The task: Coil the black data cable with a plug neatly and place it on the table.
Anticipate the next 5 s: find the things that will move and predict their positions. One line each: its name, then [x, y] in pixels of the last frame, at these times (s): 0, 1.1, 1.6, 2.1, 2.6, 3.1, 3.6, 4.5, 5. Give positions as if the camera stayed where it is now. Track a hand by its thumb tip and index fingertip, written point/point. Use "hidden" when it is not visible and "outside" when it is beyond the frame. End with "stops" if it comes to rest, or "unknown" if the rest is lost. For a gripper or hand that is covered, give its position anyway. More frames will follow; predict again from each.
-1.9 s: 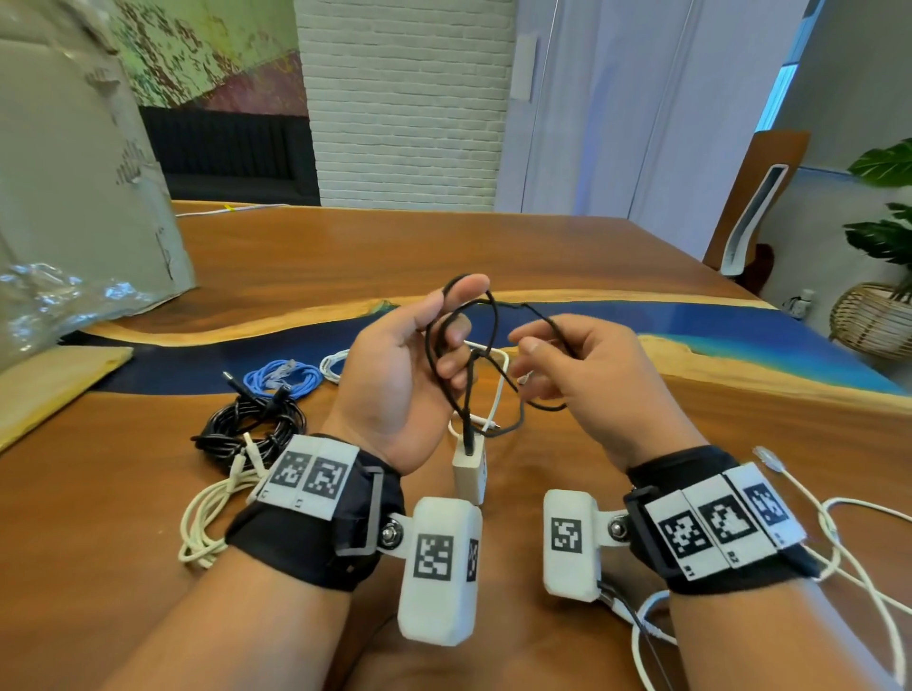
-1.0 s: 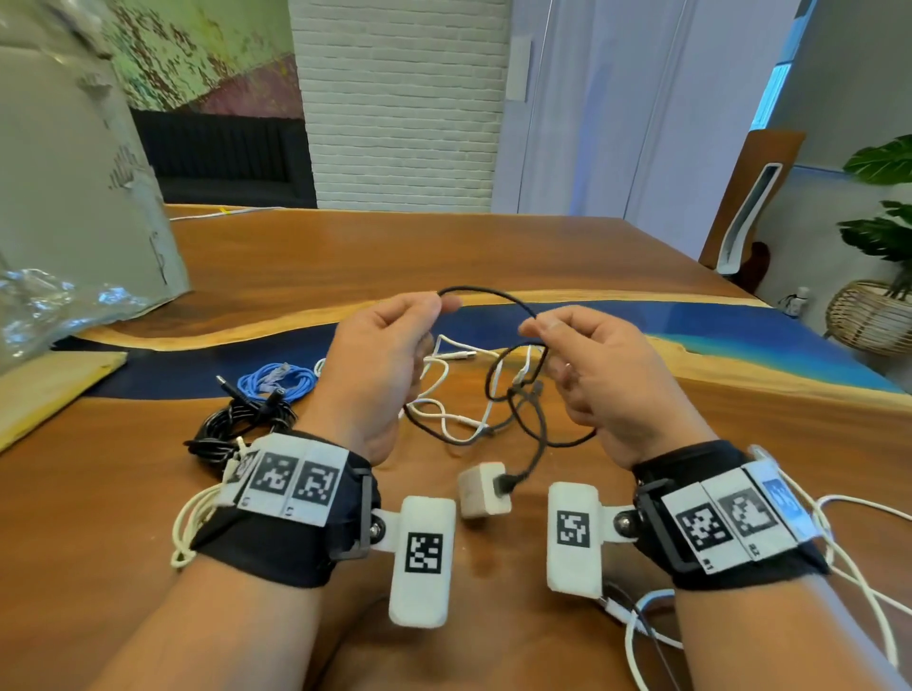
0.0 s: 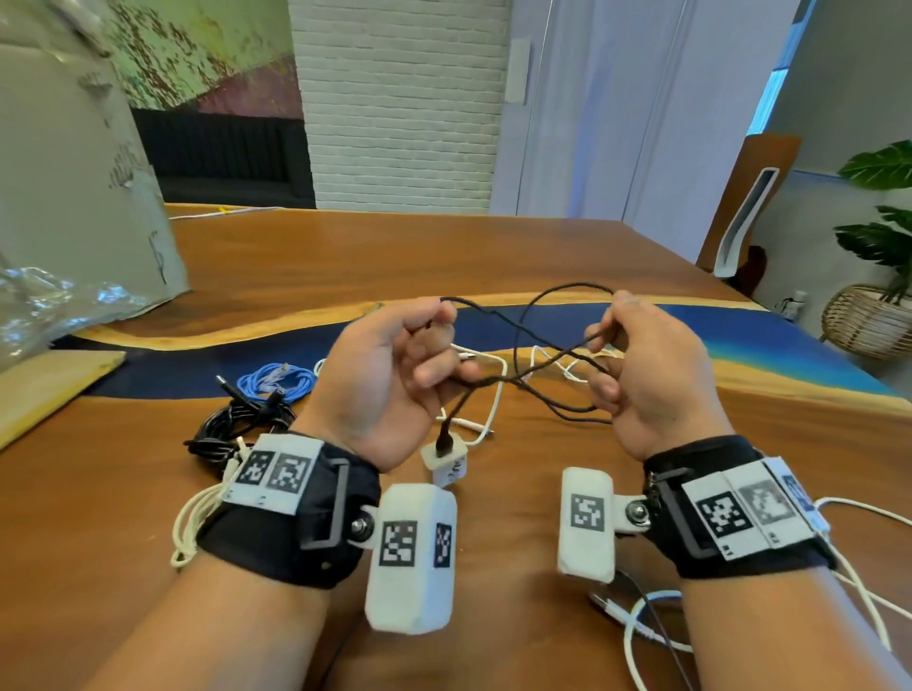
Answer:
black data cable with white plug: [513, 373] [484, 452] [524, 448] [536, 442] [511, 423] [538, 450] [498, 418] [501, 410] [488, 418]
left hand: [437, 306]/[449, 320] [387, 308]/[406, 284] [538, 415]/[539, 423] [535, 474]/[536, 462] [429, 322]/[438, 341] [550, 438]/[549, 440] [508, 391]/[494, 418] [376, 287]/[391, 295] [362, 287]/[374, 289]
right hand: [625, 299]/[614, 326] [513, 379]/[557, 412] [576, 313]/[594, 361] [565, 318]/[578, 362] [618, 311]/[619, 356] [598, 307]/[597, 350] [611, 307]/[611, 349] [523, 408]/[518, 412] [499, 435]/[498, 438]

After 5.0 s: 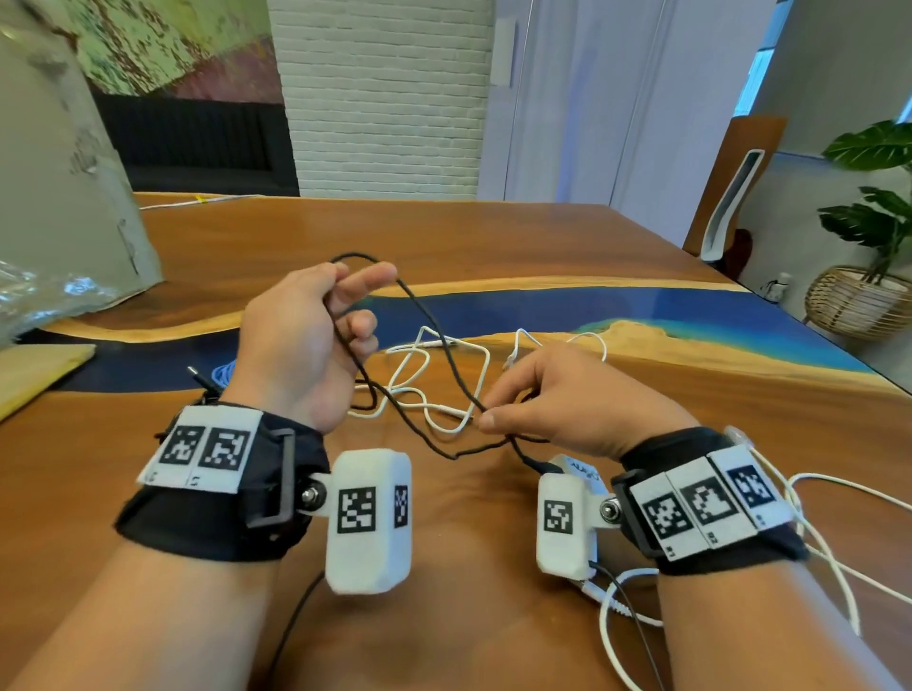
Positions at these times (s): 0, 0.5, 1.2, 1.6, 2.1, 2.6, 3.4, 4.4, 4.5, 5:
black data cable with white plug: [463, 402] [511, 409] [476, 402] [501, 387] [471, 385] [487, 399] [457, 421] [445, 417] [445, 414] [449, 386]
left hand: [330, 271]/[343, 272] [483, 359]/[520, 330] [399, 285]/[424, 284] [496, 340]/[503, 305] [462, 309]/[476, 360] [446, 297]/[487, 320] [468, 335]/[465, 389] [444, 344]/[471, 343] [465, 368]/[488, 388] [435, 307]/[443, 326]
right hand: [475, 419]/[474, 422] [478, 362]/[476, 378] [515, 343]/[523, 376] [509, 332]/[500, 348] [502, 333]/[504, 334] [540, 304]/[513, 306] [473, 355]/[468, 376] [451, 394]/[463, 434] [468, 365]/[491, 406] [508, 332]/[486, 332]

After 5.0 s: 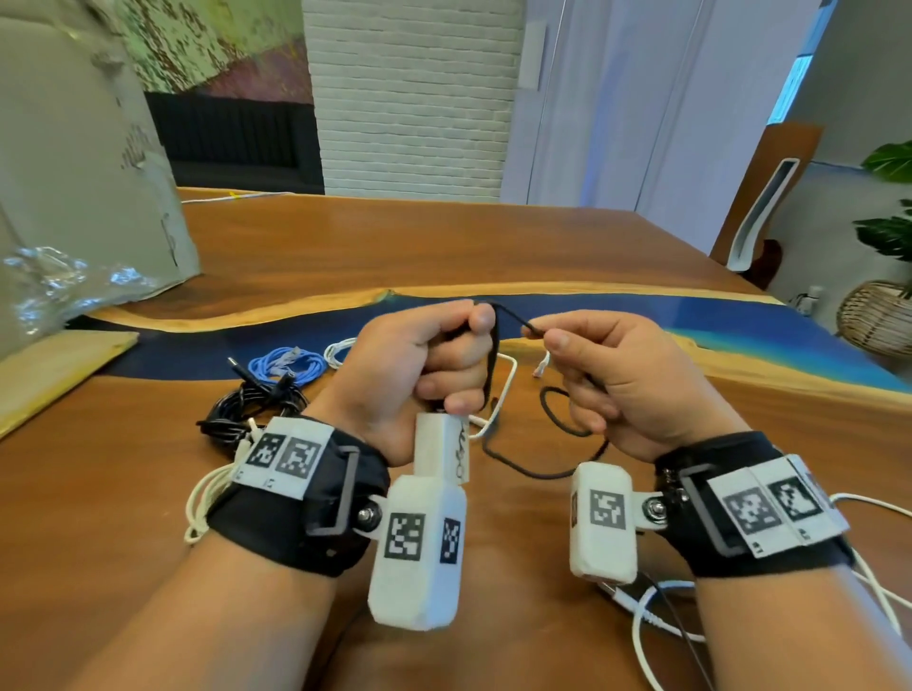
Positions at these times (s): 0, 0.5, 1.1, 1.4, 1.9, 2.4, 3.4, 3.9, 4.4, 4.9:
black data cable with white plug: [487, 388] [474, 400] [480, 352] [454, 332] [466, 395] [501, 384] [483, 377] [479, 363] [481, 363] [488, 362]
left hand: [477, 309]/[487, 328] [468, 317]/[495, 320] [475, 321]/[472, 365] [427, 263]/[462, 263] [479, 327]/[507, 341] [517, 320]/[496, 382] [466, 302]/[477, 353] [450, 297]/[469, 337] [457, 301]/[477, 343] [466, 300]/[482, 340]
right hand: [546, 336]/[525, 335] [475, 407]/[495, 453] [649, 281]/[629, 261] [553, 340]/[533, 350] [492, 409]/[510, 438] [541, 337]/[524, 331] [492, 361]/[488, 322] [548, 324]/[554, 321] [520, 347]/[525, 347] [539, 340]/[519, 320]

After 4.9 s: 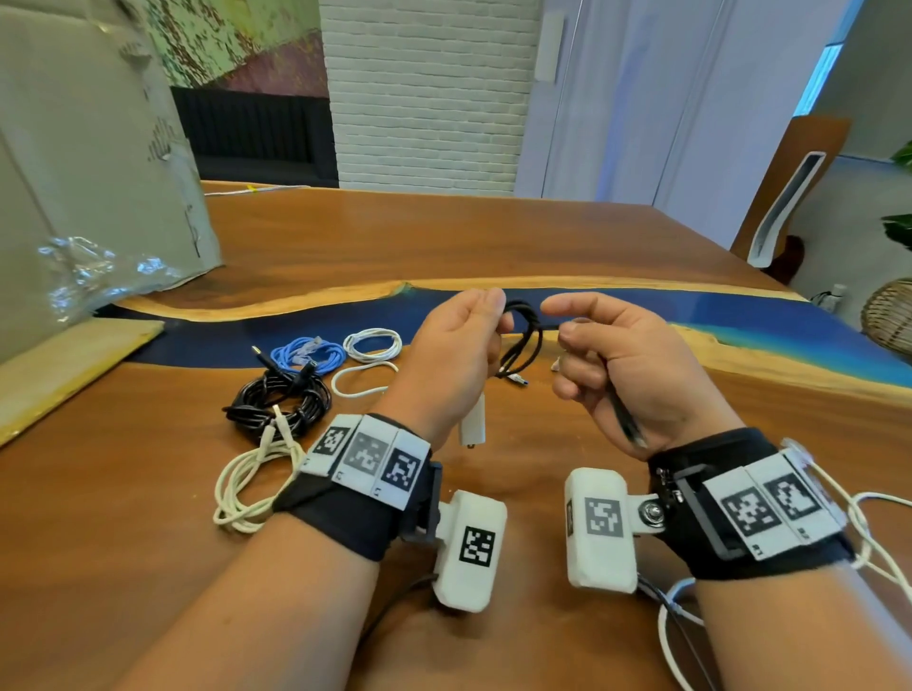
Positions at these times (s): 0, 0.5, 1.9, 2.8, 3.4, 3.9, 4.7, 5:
black data cable with white plug: [510, 353] [521, 357] [499, 351] [526, 336] [520, 333] [518, 328] [526, 339] [533, 340]
left hand: [489, 291]/[505, 331] [475, 282]/[500, 315] [481, 281]/[505, 319] [484, 285]/[507, 319] [460, 281]/[490, 303] [483, 291]/[508, 306] [487, 292]/[514, 298] [492, 297]/[508, 303]
right hand: [562, 332]/[542, 311] [534, 331]/[524, 322] [524, 341]/[523, 275] [571, 337]/[576, 308] [524, 336]/[514, 323] [538, 329]/[533, 320] [522, 337]/[518, 330] [525, 336]/[514, 341]

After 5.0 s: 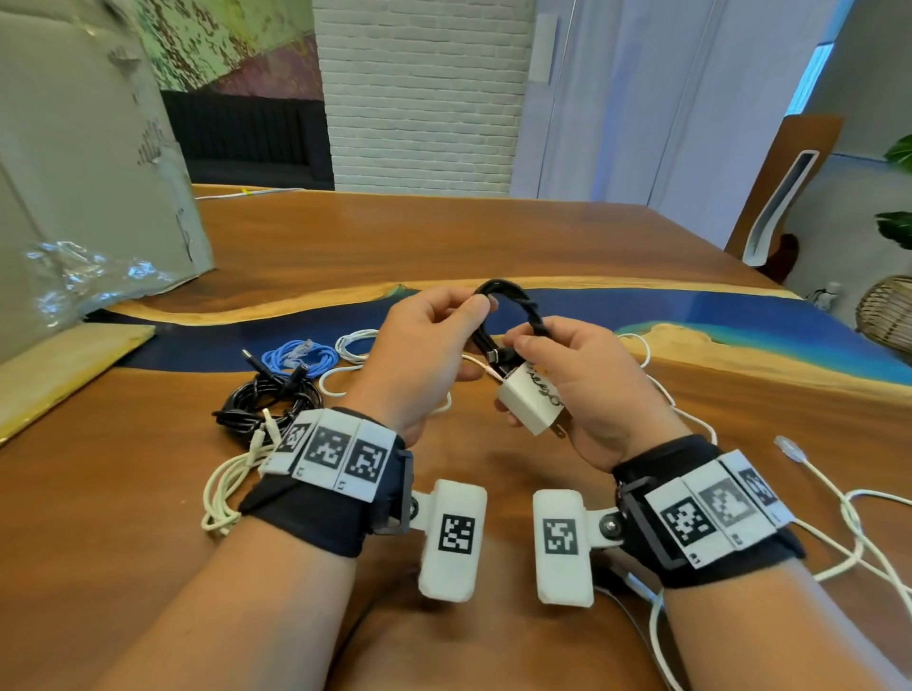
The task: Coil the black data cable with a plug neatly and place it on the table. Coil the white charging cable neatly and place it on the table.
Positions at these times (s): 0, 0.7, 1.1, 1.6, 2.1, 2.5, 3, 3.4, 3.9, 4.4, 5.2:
black data cable with white plug: [510, 342] [291, 280] [258, 303] [396, 368] [436, 388] [449, 422] stops
white charging cable: [342, 382] [342, 382] [378, 409] [534, 330] [541, 361] [548, 361] [525, 370] [539, 361] [570, 380] [588, 385] [583, 334]
left hand: [481, 298]/[498, 304] [345, 284]/[343, 282] [330, 293]/[325, 296] [422, 351]/[407, 348] [428, 375]/[411, 376] [454, 305]/[437, 329] [475, 344]/[501, 340] [421, 334]/[447, 322] [503, 350]/[499, 340] [561, 432]/[561, 405] [459, 327]/[468, 349]
right hand: [515, 337]/[504, 343] [408, 419]/[375, 371] [435, 430]/[446, 417] [555, 365]/[568, 374] [537, 396]/[549, 402] [530, 396]/[536, 373] [540, 345]/[540, 368] [592, 326]/[582, 337] [576, 328]/[563, 328] [596, 315]/[582, 321] [641, 319]/[616, 301]

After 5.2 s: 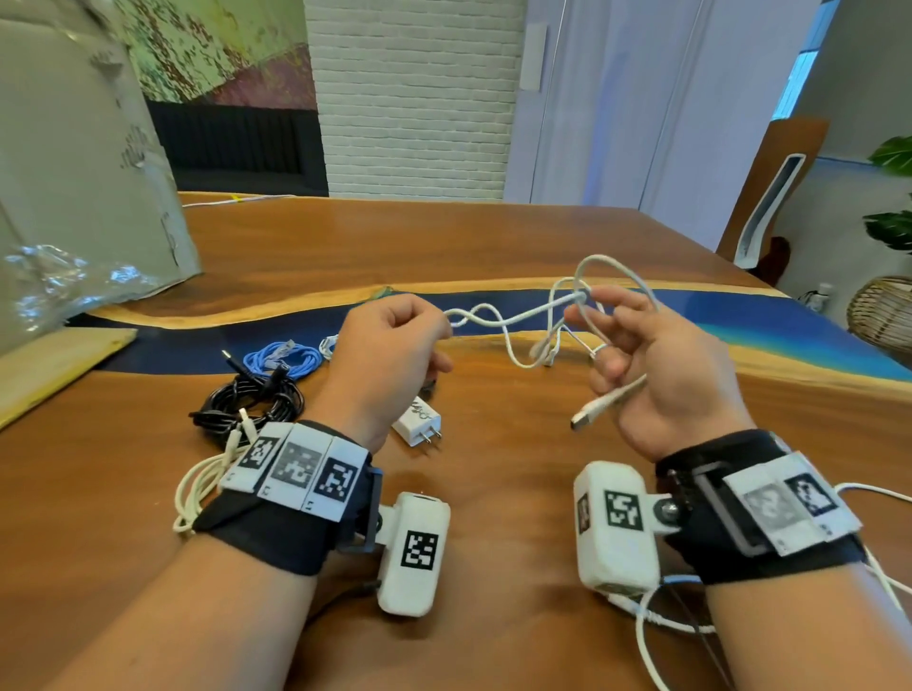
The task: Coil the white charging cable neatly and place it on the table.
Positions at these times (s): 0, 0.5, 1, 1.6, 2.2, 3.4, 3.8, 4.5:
white charging cable: [549, 321] [499, 362] [501, 359] [501, 404] [571, 335] [499, 414] [504, 428] [436, 443]
left hand: [437, 323]/[445, 345] [369, 311]/[375, 315] [424, 286]/[441, 315] [505, 379]/[506, 347] [468, 310]/[492, 351] [491, 347]/[506, 390] [478, 350]/[465, 381] [404, 275]/[429, 283]
right hand: [619, 313]/[594, 295] [667, 349]/[664, 319] [626, 316]/[610, 290] [527, 329]/[504, 330] [585, 320]/[572, 273] [491, 368]/[503, 384] [518, 334]/[520, 338] [449, 435]/[425, 441]

